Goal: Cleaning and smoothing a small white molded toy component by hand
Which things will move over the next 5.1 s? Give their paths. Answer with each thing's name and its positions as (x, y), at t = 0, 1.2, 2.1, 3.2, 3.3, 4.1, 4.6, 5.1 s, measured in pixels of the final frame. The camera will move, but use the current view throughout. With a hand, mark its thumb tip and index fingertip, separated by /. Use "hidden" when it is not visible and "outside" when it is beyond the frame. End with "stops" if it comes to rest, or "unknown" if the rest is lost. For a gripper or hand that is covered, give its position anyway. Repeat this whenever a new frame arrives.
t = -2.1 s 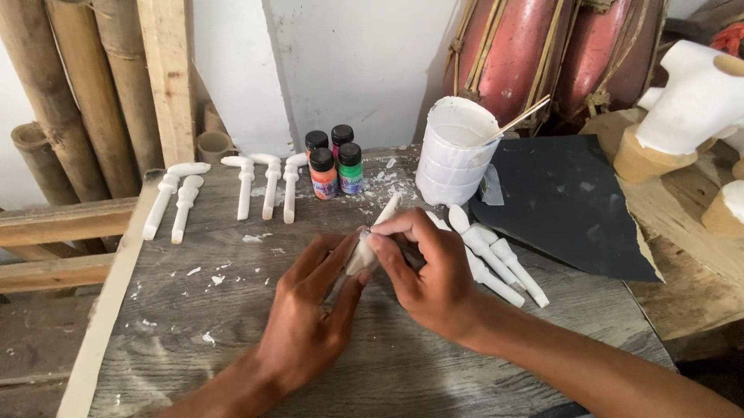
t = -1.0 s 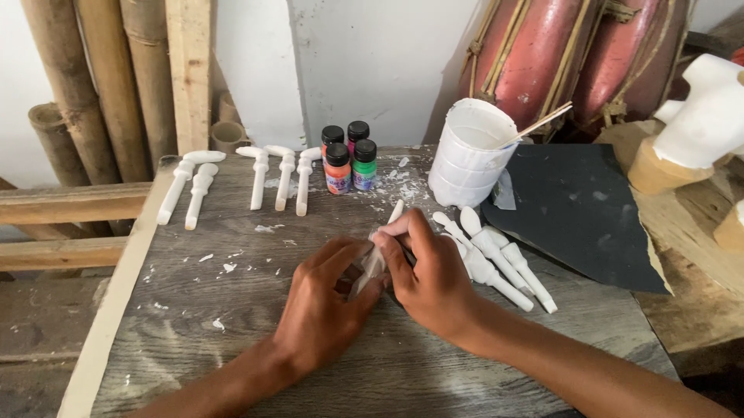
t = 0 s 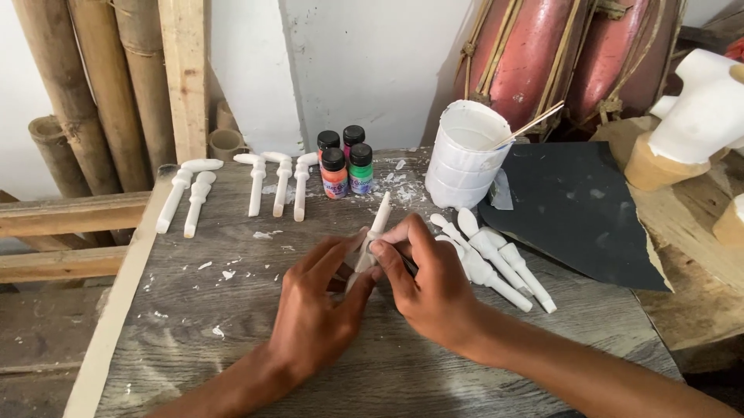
small folded gray sandpaper piece: (371, 246) (371, 231) (369, 243) hidden hidden (405, 241) stops
left hand: (372, 268)/(369, 232) (371, 268)/(367, 219) (372, 269)/(361, 215) (384, 276)/(380, 238) (371, 266)/(365, 221) (370, 265)/(382, 233) (370, 265)/(380, 236) (371, 262)/(384, 229)
right hand: (374, 252)/(384, 252) (387, 235)/(377, 231) (376, 245)/(382, 241) (380, 236)/(393, 246) (372, 252)/(384, 258) (372, 250)/(375, 247) (369, 250)/(374, 248) (370, 239)/(378, 240)

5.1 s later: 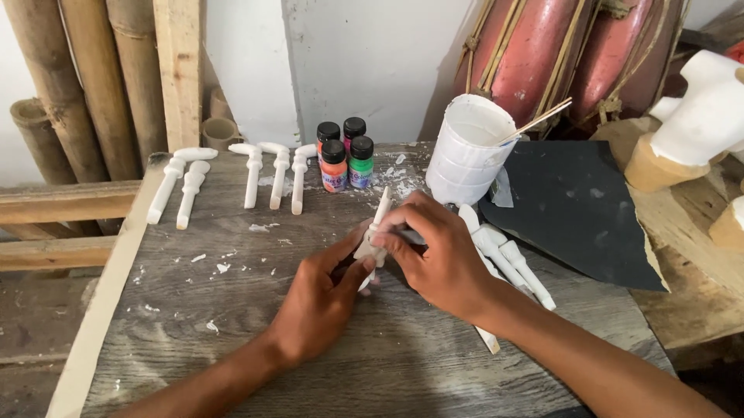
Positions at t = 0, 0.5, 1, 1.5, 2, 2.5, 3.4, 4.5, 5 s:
small folded gray sandpaper piece: (407, 240) (408, 242) (408, 243) (409, 244) hidden hidden hidden (387, 236) (390, 234)
left hand: (375, 259)/(387, 225) (376, 259)/(382, 220) (376, 260)/(383, 224) (373, 262)/(382, 223) (374, 261)/(384, 228) (374, 264)/(383, 230) (368, 260)/(368, 225) (347, 242)/(370, 228) (362, 254)/(365, 229)

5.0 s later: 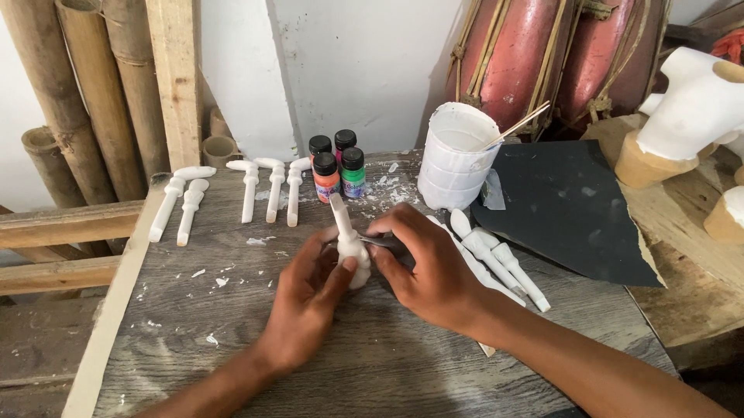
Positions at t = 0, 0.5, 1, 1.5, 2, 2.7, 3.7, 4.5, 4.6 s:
white molded toy limb: (350, 245) (340, 242) (341, 246) (365, 262) (355, 252) (355, 255) (362, 262) stops
small folded gray sandpaper piece: (378, 242) (363, 238) hidden hidden hidden (360, 252) (362, 250) (360, 261) (364, 249)
left hand: (353, 262)/(356, 238) (354, 261)/(348, 229) (357, 259)/(341, 228) (374, 286)/(360, 258) (372, 277)/(373, 264) (367, 271)/(367, 278) (374, 282)/(375, 256) (366, 274)/(364, 247) (369, 280)/(371, 251)
right hand: (372, 247)/(371, 239) (372, 248)/(352, 220) (367, 251)/(373, 247) (375, 236)/(370, 263) (364, 261)/(362, 235) (363, 260)/(375, 259) (369, 257)/(380, 253) (365, 266)/(379, 266) (371, 255)/(385, 258)

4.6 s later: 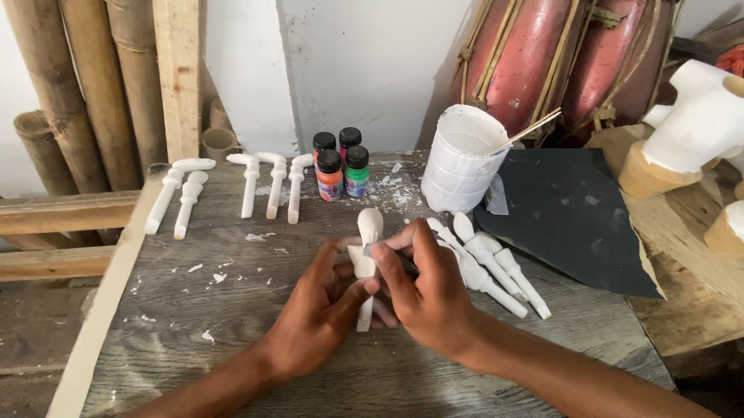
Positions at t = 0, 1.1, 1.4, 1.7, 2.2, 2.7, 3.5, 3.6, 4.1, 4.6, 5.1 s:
white molded toy limb: (364, 265) (356, 256) (359, 258) (360, 260) (357, 254) (355, 251) (357, 253) stops
left hand: (374, 281)/(375, 252) (370, 272)/(347, 263) (374, 276)/(354, 264) (374, 277)/(355, 267) (370, 269)/(351, 256) (367, 264)/(353, 251) (371, 266)/(360, 256) (372, 266)/(362, 256) (373, 268)/(367, 255) (370, 266)/(366, 259) (366, 260)/(373, 270)
right hand: (377, 255)/(390, 259) (368, 269)/(382, 270) (372, 261)/(379, 257) (377, 253)/(387, 253) (374, 257)/(376, 259) (366, 255)/(374, 263) (371, 254)/(382, 256) (379, 245)/(387, 249) (378, 247)/(385, 250) (372, 257)/(379, 260) (371, 253)/(376, 258)

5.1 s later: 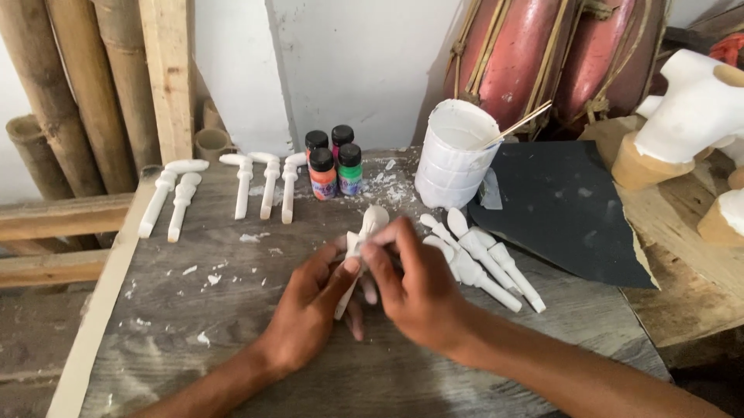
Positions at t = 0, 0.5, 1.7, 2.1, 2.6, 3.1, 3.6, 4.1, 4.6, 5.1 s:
left hand: (359, 259)/(367, 269) (353, 253)/(356, 286) (351, 256)/(355, 281) (352, 260)/(374, 267) (353, 257)/(368, 271) (353, 258)/(368, 275) (345, 254)/(368, 251) (349, 254)/(365, 275) (351, 256)/(361, 279) (354, 256)/(353, 283)

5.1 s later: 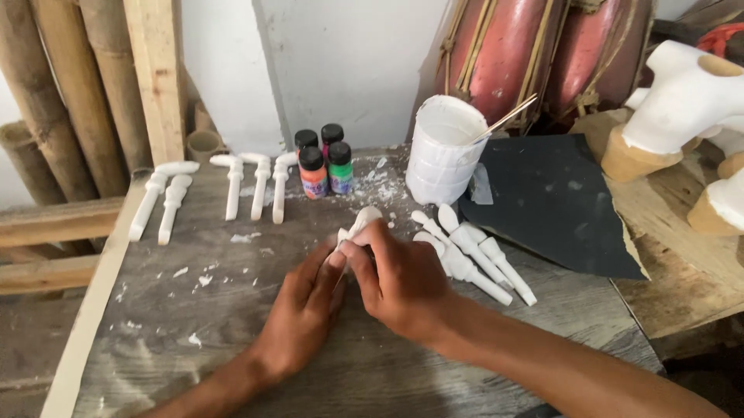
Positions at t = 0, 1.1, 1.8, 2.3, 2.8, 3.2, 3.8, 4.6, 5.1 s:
white molded toy limb: (348, 240) (340, 246) (340, 248) (340, 253) (335, 246) (336, 246) (342, 258) stops
small folded gray sandpaper piece: hidden (353, 233) (351, 239) (375, 227) (373, 230) (356, 234) (343, 250) (347, 247) (354, 239)
left hand: (344, 255)/(343, 281) (350, 261)/(359, 258) (349, 260)/(357, 254) (349, 262)/(354, 236) (343, 256)/(343, 230) (345, 259)/(350, 232) (358, 271)/(361, 239) (361, 270)/(361, 282) (354, 267)/(363, 276)
right hand: (348, 252)/(361, 248) (361, 240)/(373, 241) (360, 245)/(364, 241) (376, 235)/(371, 220) (377, 234)/(370, 228) (362, 243)/(357, 227) (364, 247)/(348, 237) (360, 252)/(341, 237) (364, 243)/(363, 233)

